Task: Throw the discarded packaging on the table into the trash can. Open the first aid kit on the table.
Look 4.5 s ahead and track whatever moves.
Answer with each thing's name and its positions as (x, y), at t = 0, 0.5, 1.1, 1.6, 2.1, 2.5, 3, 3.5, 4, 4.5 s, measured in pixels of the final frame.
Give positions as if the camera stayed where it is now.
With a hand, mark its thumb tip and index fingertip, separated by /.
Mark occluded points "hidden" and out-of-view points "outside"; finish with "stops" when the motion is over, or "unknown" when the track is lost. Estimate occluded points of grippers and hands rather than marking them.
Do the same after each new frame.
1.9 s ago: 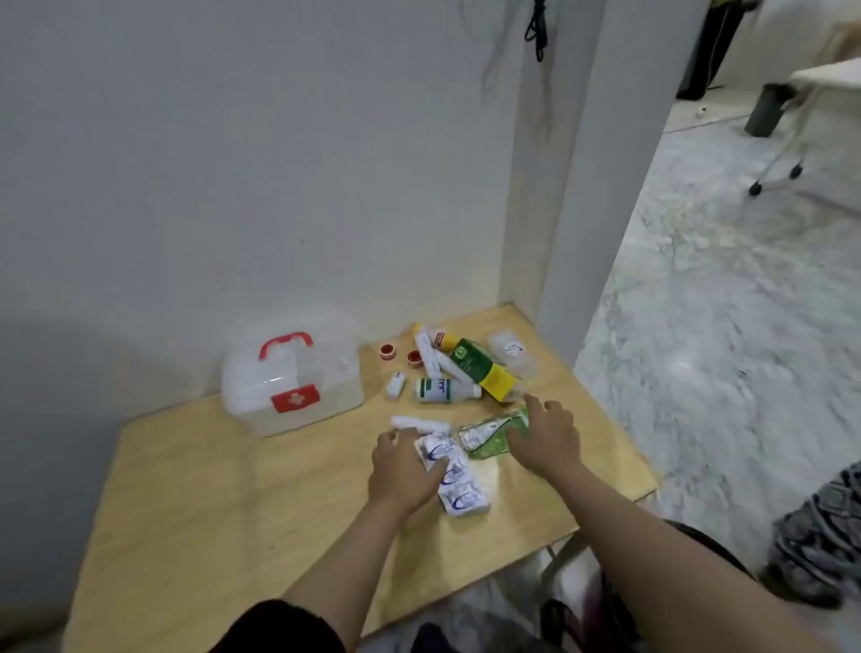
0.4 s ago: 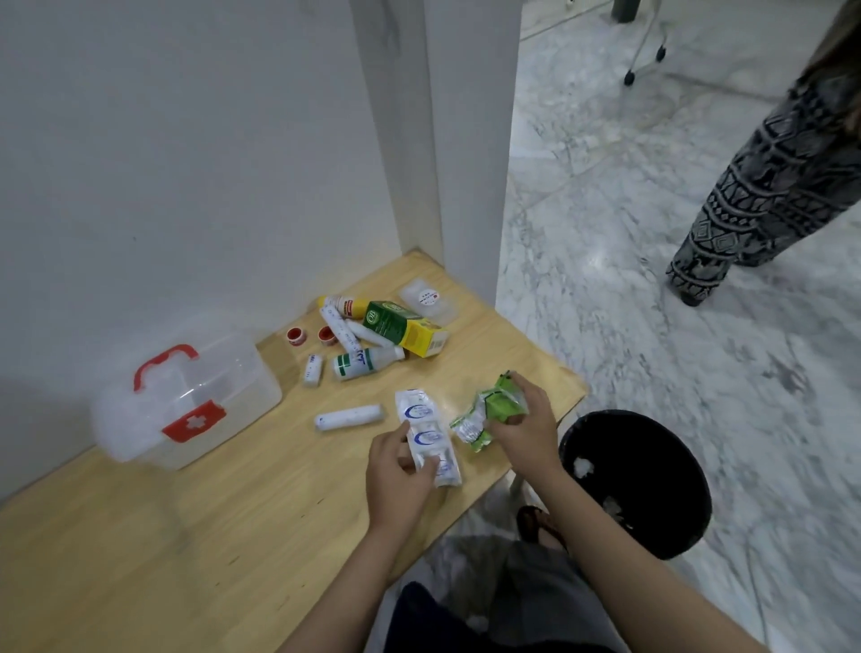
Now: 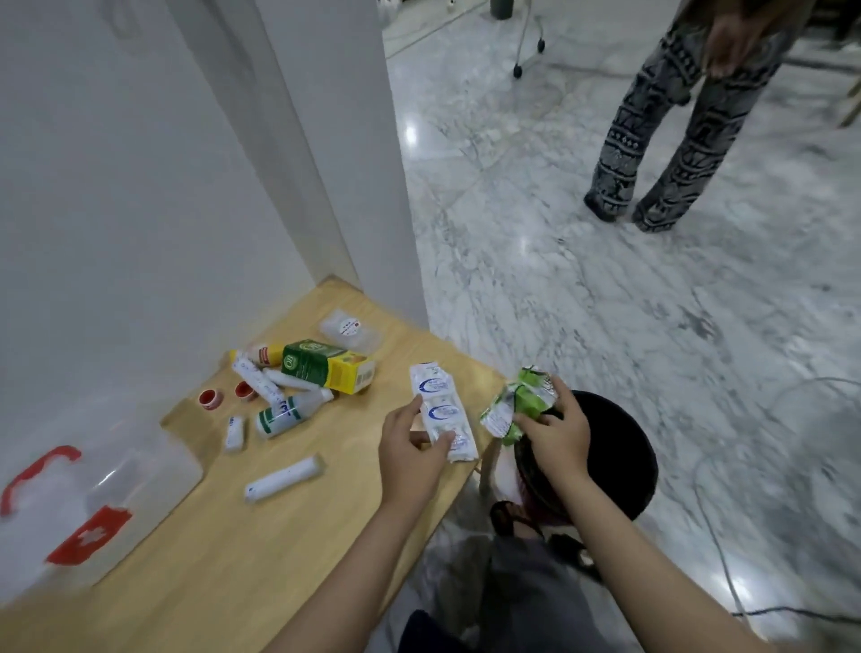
white and blue wrapper strip: (443, 411) (591, 405) (607, 420) hidden hidden hidden hidden hidden hidden hidden
crumpled green wrapper: (519, 404) (626, 433) (614, 442) hidden hidden hidden hidden hidden hidden hidden
first aid kit with red handle: (83, 509) (83, 509) (83, 509) (83, 509) (83, 509) (83, 509) (97, 507) (127, 529) (138, 561) (139, 559)
left hand: (449, 432)/(424, 395) (595, 422)/(577, 390) (601, 417)/(576, 394) (480, 389)/(455, 355) (215, 557)/(168, 543) (85, 579)/outside (89, 560)/outside (120, 587)/(17, 596) (110, 602)/outside (124, 591)/outside
right hand: (513, 419)/(547, 377) (620, 436)/(644, 418) (632, 425)/(646, 419) (514, 360)/(518, 340) (265, 476)/(260, 452) (139, 500)/(109, 472) (138, 502)/(98, 484) (154, 516)/(122, 494) (130, 547)/(121, 540) (80, 509)/(76, 507)

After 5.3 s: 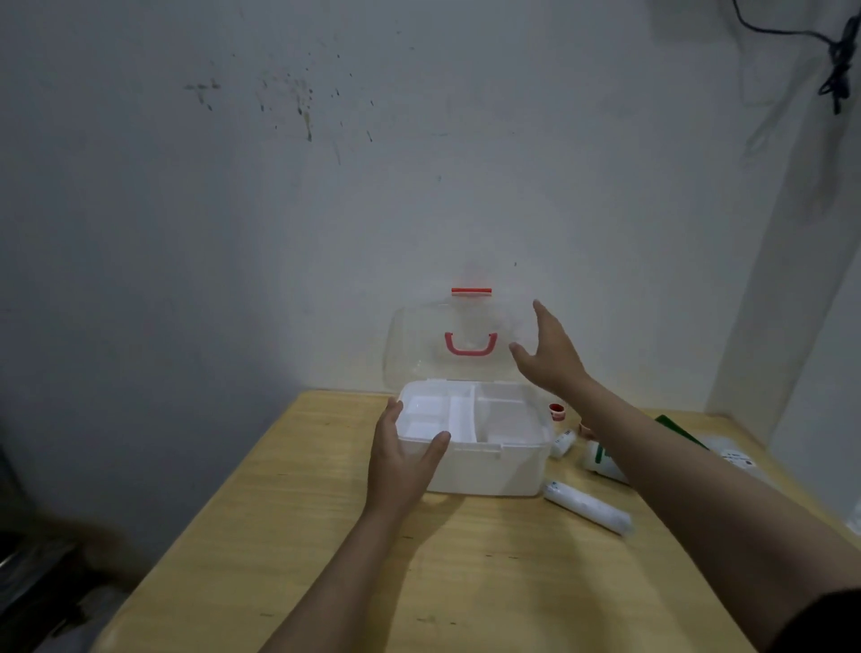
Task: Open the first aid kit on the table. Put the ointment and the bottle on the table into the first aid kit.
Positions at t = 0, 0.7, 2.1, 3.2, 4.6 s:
green and yellow carton: (679, 431) (688, 456) (503, 417) (498, 423) (488, 431)
right hand: (509, 343)/(536, 303) (682, 486)/(698, 449) (501, 380)/(516, 383) (499, 433)/(500, 408) (483, 434)/(491, 428)

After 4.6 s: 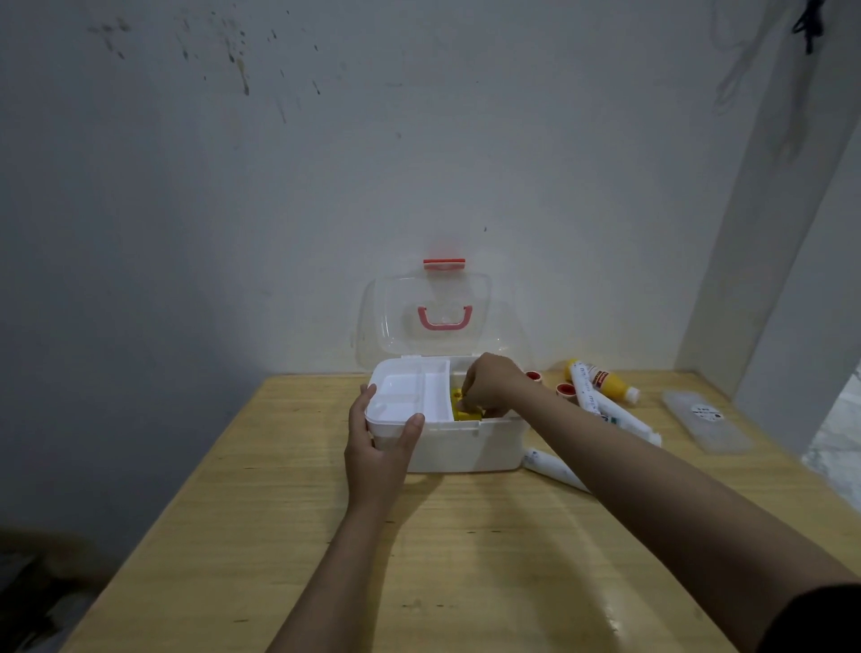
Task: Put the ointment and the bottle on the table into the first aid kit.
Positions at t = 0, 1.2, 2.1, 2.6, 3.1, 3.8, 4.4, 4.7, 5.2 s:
clear plastic packet with white label: (706, 420) (703, 420) (651, 359) (489, 386) (463, 389) (462, 393) stops
white bottle with green label: (613, 436) (613, 436) (613, 436) (613, 436) hidden hidden (608, 431) (606, 429) (585, 371)
right hand: (461, 408)/(469, 401) (694, 439)/(713, 422) (665, 386)/(674, 377) (503, 387)/(506, 376) (480, 400)/(478, 391) (469, 397)/(469, 380) (641, 444)/(639, 426) (643, 453)/(639, 436) (623, 385)/(626, 365)

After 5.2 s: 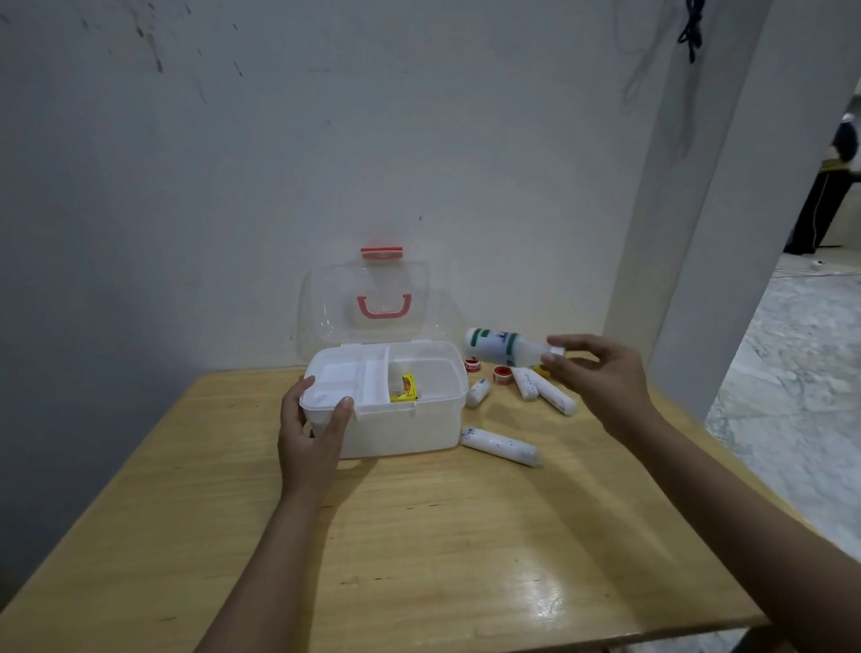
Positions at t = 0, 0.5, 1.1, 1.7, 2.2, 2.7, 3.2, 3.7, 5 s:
white bottle with green label: (510, 347) (416, 380) (402, 383) stops
white wrapped bandage roll: (499, 446) (499, 446) (499, 446) (502, 443) (503, 368) (389, 350) (369, 378) stops
white wrapped bandage roll: (523, 381) (523, 381) (523, 381) (523, 381) (523, 381) (523, 381) (523, 381) (523, 381) (539, 334)
white wrapped bandage roll: (552, 393) (552, 393) (552, 393) (552, 393) (552, 393) (552, 393) (552, 393) (552, 393) (514, 344)
right hand: (544, 359)/(547, 341) (420, 366)/(418, 347) (469, 378)/(470, 367) (516, 457)/(509, 438) (520, 371)/(509, 356) (401, 334)/(388, 317) (371, 360)/(367, 348) (485, 338)/(482, 330) (537, 359)/(538, 341)

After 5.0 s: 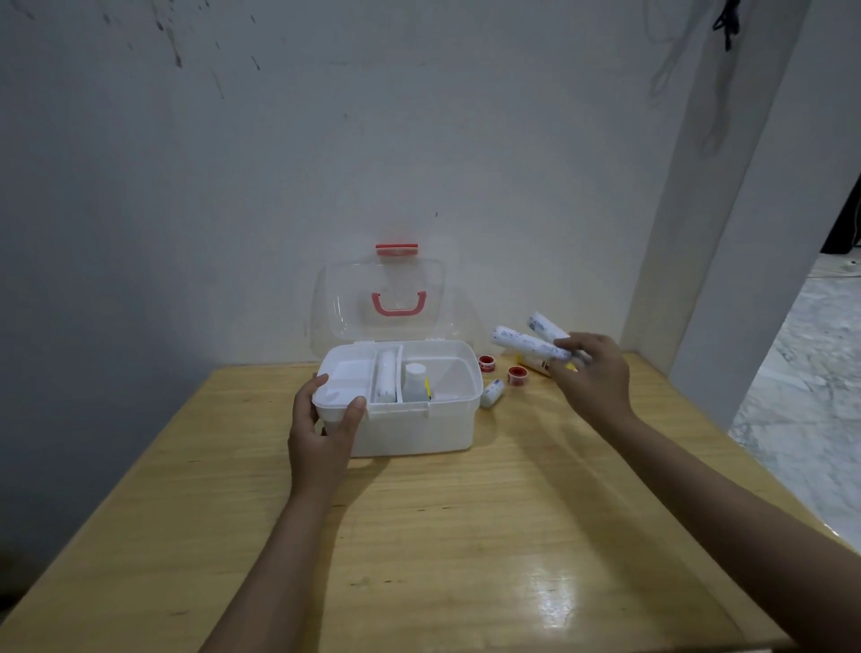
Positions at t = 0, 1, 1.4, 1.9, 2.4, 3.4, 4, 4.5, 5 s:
white wrapped bandage roll: (557, 335) (438, 360) (440, 361) (440, 359) (442, 359) hidden (424, 359) stops
white wrapped bandage roll: (531, 345) (453, 376) (450, 377) (450, 374) (461, 372) (450, 377) stops
right hand: (555, 360)/(556, 342) (472, 362)/(455, 366) (463, 361)/(444, 357) (462, 356)/(453, 346) (470, 353)/(455, 346) (461, 362)/(450, 355) (461, 368)/(444, 347) (505, 340)/(503, 334) (572, 380)/(570, 371)

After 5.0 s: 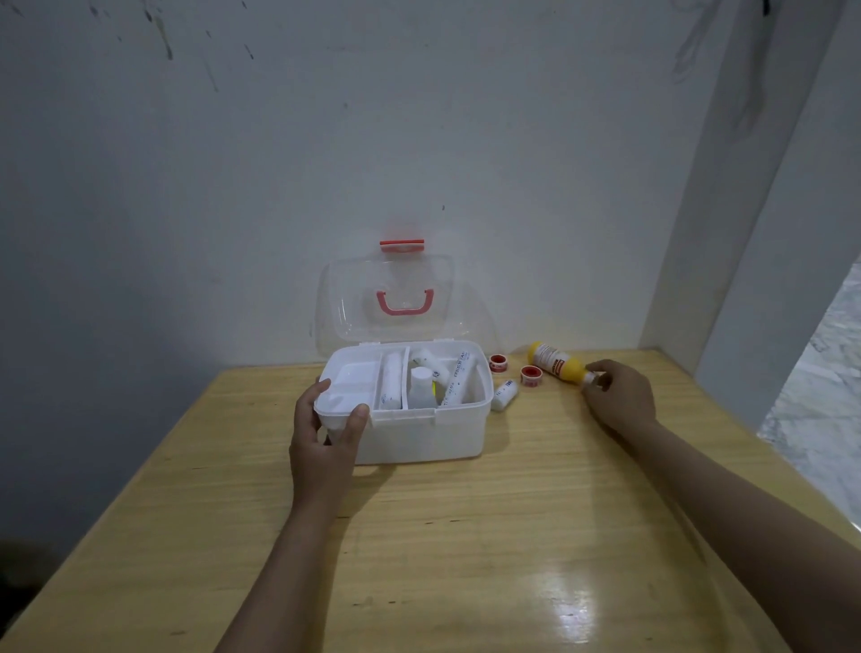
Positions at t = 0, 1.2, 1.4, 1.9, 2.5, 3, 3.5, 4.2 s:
yellow bottle with white cap: (560, 364) (467, 381) stops
red and white tape roll: (498, 362) (498, 362) (498, 362) (498, 362) (502, 365) (512, 372) (517, 358) (355, 345)
red and white tape roll: (531, 376) (531, 376) (531, 376) (523, 371) (525, 367) (531, 370) (540, 362) (381, 337)
right hand: (590, 381)/(587, 371) (468, 366)/(466, 356) (483, 348)/(483, 346) (515, 376)/(515, 354) (501, 371)/(509, 371) (510, 375)/(508, 372) (514, 364)/(521, 364) (353, 352)/(361, 343)

